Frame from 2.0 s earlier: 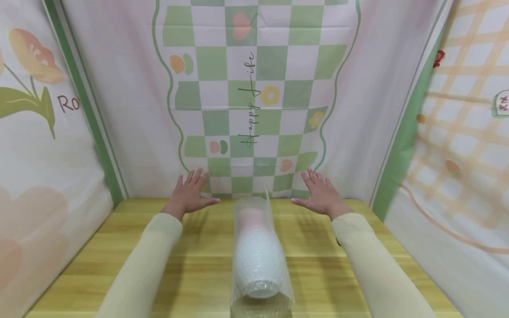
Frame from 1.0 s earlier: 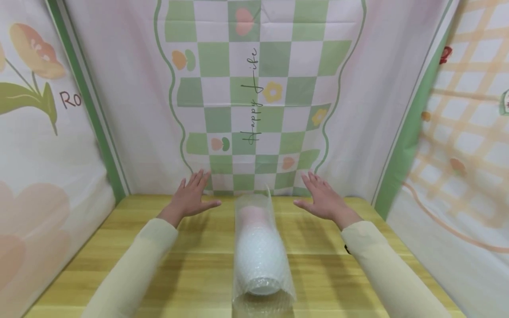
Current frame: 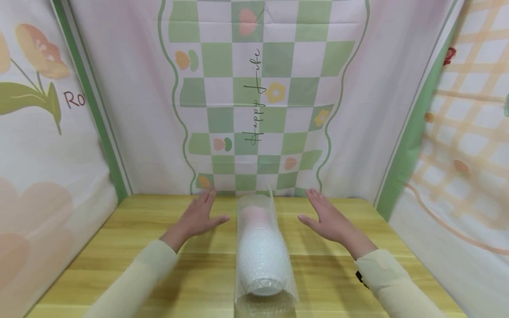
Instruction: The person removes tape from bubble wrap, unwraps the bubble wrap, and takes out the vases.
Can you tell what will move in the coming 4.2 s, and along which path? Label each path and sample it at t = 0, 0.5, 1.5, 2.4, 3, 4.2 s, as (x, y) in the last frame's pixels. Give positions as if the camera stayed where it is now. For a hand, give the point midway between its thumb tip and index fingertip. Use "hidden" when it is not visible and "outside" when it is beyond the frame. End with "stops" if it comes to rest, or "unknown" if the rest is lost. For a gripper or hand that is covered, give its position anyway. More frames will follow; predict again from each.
left hand: (232, 203) (238, 212) (250, 227) (261, 233) (267, 232) (268, 231)
right hand: (314, 203) (315, 212) (303, 231) (291, 247) stops

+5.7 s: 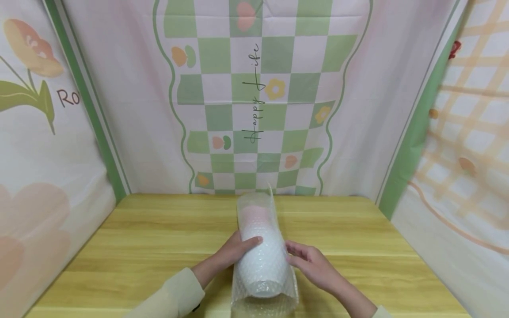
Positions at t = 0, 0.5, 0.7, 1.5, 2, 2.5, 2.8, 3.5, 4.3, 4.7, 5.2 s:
right hand: (297, 248) (298, 236) (297, 232) (288, 231) stops

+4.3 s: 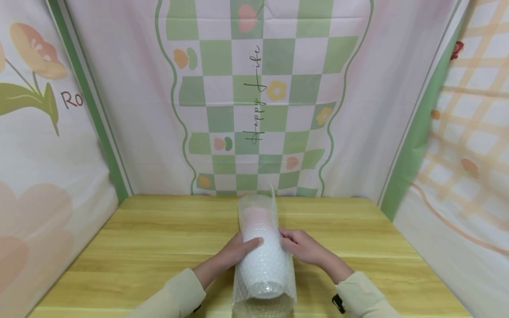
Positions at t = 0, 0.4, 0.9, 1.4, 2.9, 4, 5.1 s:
right hand: (289, 232) (290, 232) (291, 232) (293, 232) (286, 221) stops

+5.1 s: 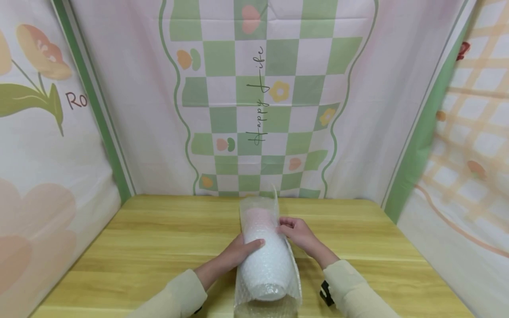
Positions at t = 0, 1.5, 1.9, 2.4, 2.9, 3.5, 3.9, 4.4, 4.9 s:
right hand: (288, 224) (291, 222) (292, 220) (292, 213) (288, 208) (284, 211) stops

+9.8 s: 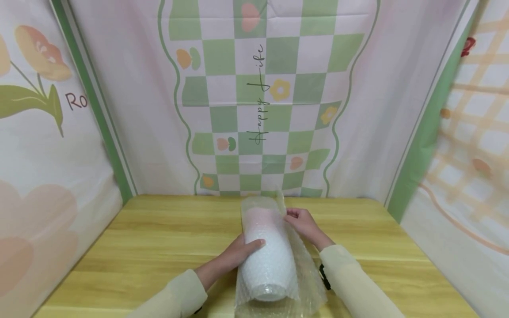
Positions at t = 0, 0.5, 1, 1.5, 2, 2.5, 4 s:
right hand: (295, 214) (301, 218) (305, 222) (309, 227) (311, 234) (313, 240) (313, 249)

